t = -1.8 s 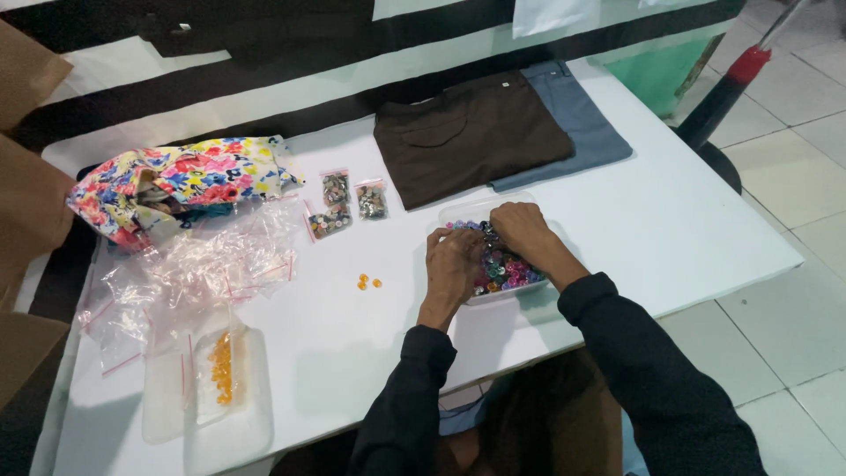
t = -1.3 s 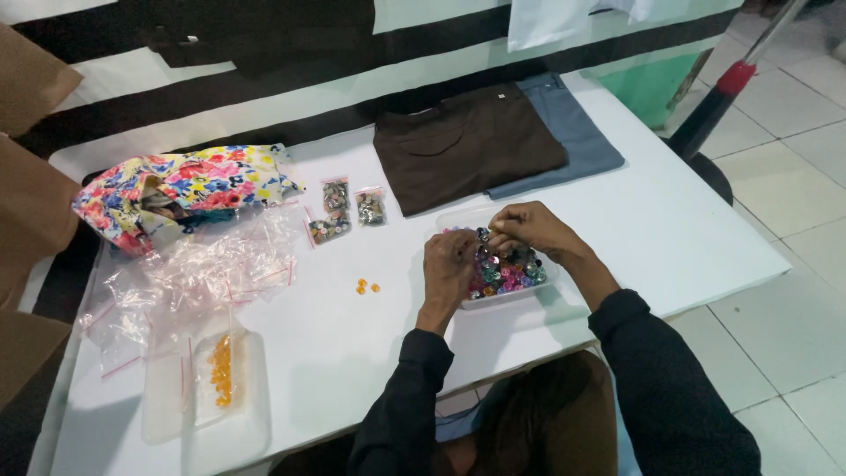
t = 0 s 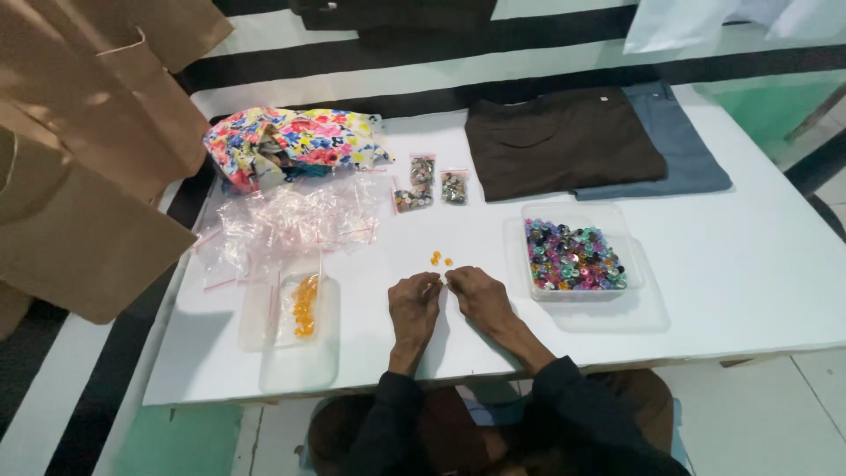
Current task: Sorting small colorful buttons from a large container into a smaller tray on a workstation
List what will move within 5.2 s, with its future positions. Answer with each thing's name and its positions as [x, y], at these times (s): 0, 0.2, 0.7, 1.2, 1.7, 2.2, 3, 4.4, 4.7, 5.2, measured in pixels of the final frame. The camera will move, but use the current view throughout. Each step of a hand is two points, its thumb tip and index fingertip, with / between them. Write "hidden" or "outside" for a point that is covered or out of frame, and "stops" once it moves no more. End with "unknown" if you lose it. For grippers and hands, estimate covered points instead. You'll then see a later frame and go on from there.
left hand: [438, 283]/[437, 279] [438, 280]/[436, 273] [431, 281]/[426, 257] [435, 278]/[435, 255] [437, 278]/[433, 249] [451, 276]/[440, 248] [557, 259]/[559, 249] [558, 254]/[562, 243] [568, 251]/[564, 241] [557, 246]/[563, 234]
right hand: [451, 283]/[447, 277] [446, 280]/[441, 273] [449, 279]/[450, 254] [447, 277]/[448, 250] [444, 276]/[443, 246] [467, 277]/[468, 249] [587, 240]/[585, 236] [585, 247]/[590, 239] [576, 239]/[567, 243] [574, 247]/[570, 238]

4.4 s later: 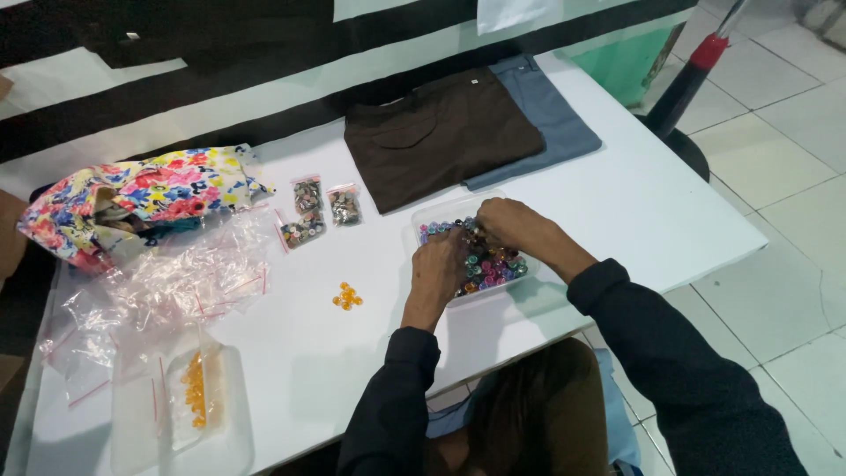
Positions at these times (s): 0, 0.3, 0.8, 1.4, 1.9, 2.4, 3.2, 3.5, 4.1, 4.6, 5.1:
right hand: [487, 235]/[490, 226] [470, 236]/[464, 241] [476, 239]/[471, 231] [466, 238]/[458, 245] [486, 228]/[476, 225] [474, 223]/[478, 217] [478, 234]/[477, 236] [469, 225]/[467, 226] [476, 227]/[477, 225] [478, 228]/[477, 226] [463, 229]/[457, 234]

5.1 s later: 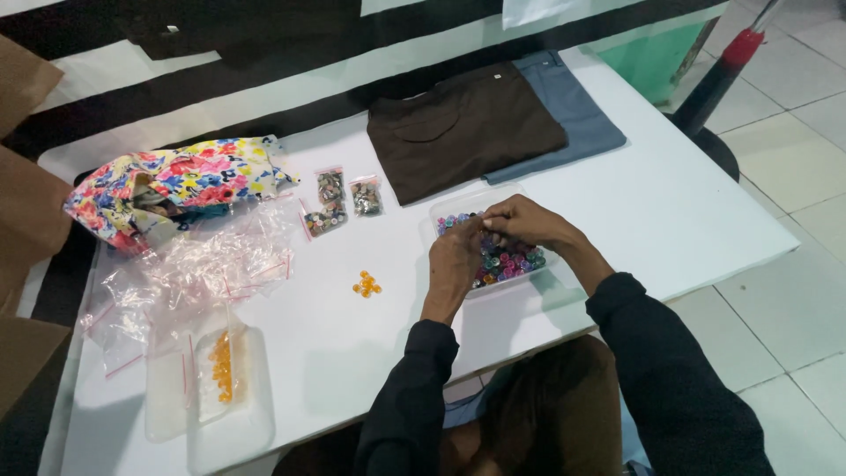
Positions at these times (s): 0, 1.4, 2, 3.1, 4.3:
left hand: [478, 236]/[482, 223] [484, 231]/[484, 225] [481, 233]/[482, 232] [436, 245]/[435, 241] [369, 306]/[359, 286]
right hand: [483, 222]/[477, 228] [488, 232]/[474, 228] [517, 238]/[509, 235] [448, 242]/[441, 231] [385, 303]/[380, 275]

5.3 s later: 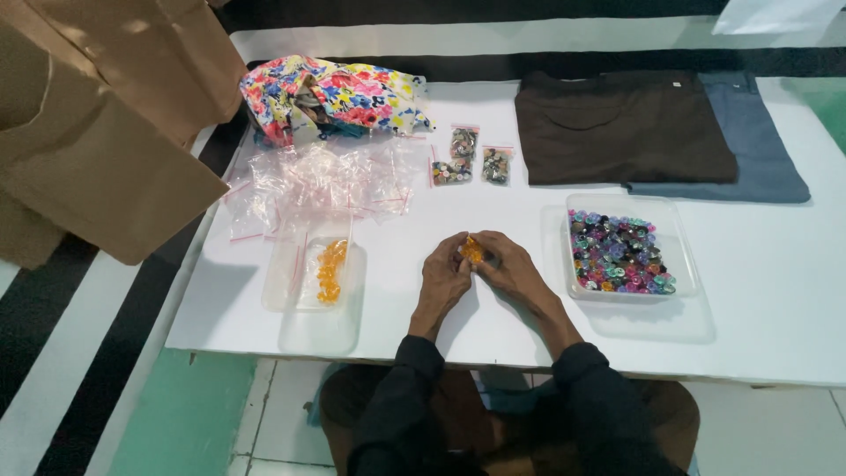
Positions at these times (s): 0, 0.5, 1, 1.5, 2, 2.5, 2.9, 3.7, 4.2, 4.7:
small clear zip bag: hidden hidden hidden [399, 192] [396, 206] [405, 212] [405, 232] [466, 254] stops
left hand: [465, 260]/[466, 232] [448, 259]/[447, 244] [382, 236]/[379, 220] [384, 227]/[380, 210] [393, 222]/[383, 207] [404, 219]/[393, 207] [409, 232]/[391, 222] [478, 271]/[401, 246] [476, 256]/[477, 254] [470, 251]/[471, 251]
right hand: [471, 266]/[470, 235] [470, 272]/[488, 241] [396, 231]/[398, 196] [403, 214]/[398, 201] [403, 212]/[401, 202] [409, 198]/[405, 198] [416, 238]/[409, 243] [486, 276]/[487, 275] [489, 265]/[477, 258] [498, 270]/[477, 260]

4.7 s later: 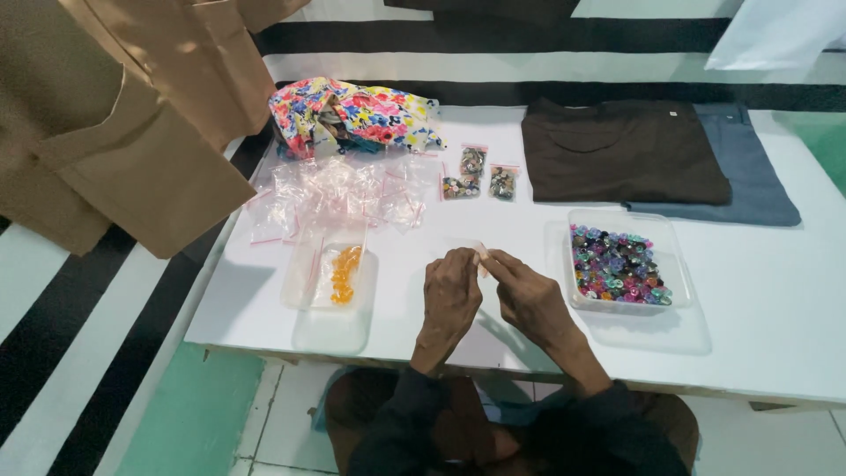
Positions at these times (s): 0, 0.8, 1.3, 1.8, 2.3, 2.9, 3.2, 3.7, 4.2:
small clear zip bag: [473, 255] [480, 255] [485, 255] [490, 260] [491, 276] [482, 276] [477, 277] [455, 266] [454, 270]
left hand: [476, 257]/[477, 258] [490, 258]/[496, 245] [485, 246]/[488, 248] [503, 267]/[499, 231] [490, 288]/[498, 271] [484, 291]/[482, 283] [475, 283]/[472, 279] [447, 271]/[446, 261] [449, 273]/[449, 262]
right hand: [502, 276]/[483, 266] [507, 258]/[491, 253] [504, 259]/[492, 259] [505, 267]/[501, 268] [511, 272]/[503, 273] [497, 282]/[495, 280] [490, 278]/[484, 272] [501, 262]/[498, 248] [490, 268]/[490, 261]

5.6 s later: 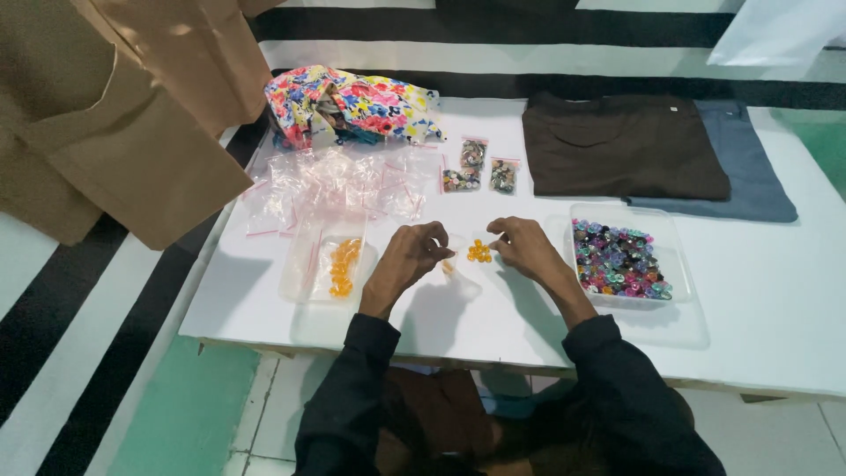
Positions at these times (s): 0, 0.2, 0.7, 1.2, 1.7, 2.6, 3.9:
bunch of orange buttons: [478, 251] [476, 252] [476, 259] [476, 259] [476, 259] [476, 259] [452, 260]
single orange button: hidden hidden [494, 246] [467, 236] [465, 234] [431, 203] [431, 203]
right hand: [494, 245]/[490, 229] [483, 256]/[477, 243] [492, 251]/[490, 243] [471, 243]/[461, 228] [474, 237]/[464, 214] [489, 241]/[490, 232] [484, 255]/[481, 247]

